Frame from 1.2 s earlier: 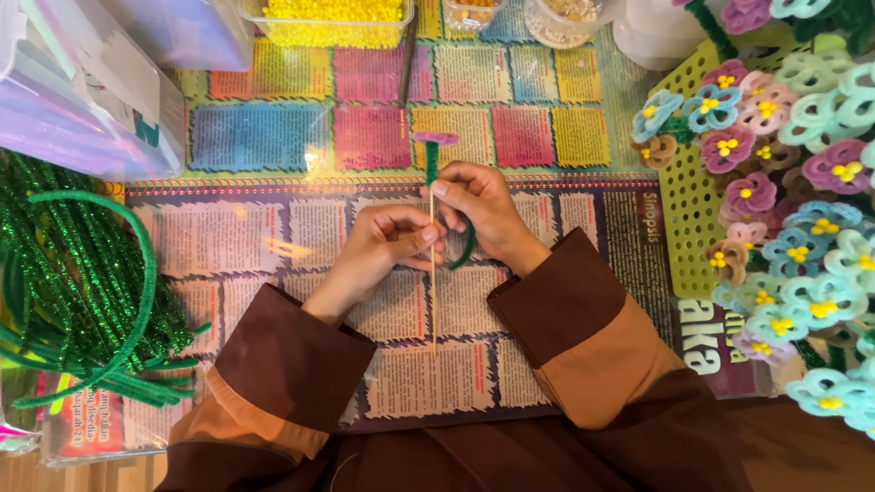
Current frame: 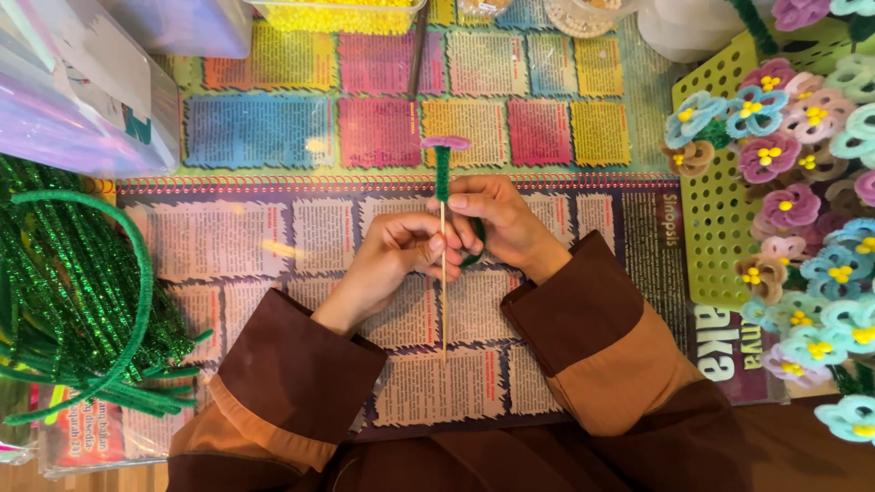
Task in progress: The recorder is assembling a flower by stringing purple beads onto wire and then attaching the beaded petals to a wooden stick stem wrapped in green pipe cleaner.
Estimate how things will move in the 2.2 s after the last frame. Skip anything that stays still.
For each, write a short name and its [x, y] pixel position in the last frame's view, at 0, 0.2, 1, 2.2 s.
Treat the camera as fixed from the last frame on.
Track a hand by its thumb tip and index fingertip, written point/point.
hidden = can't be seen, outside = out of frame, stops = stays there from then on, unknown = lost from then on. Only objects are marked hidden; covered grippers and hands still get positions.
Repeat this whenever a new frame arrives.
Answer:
right hand: [457, 200]/[438, 207] [458, 199]/[445, 207] [456, 200]/[452, 209] [456, 195]/[458, 203]

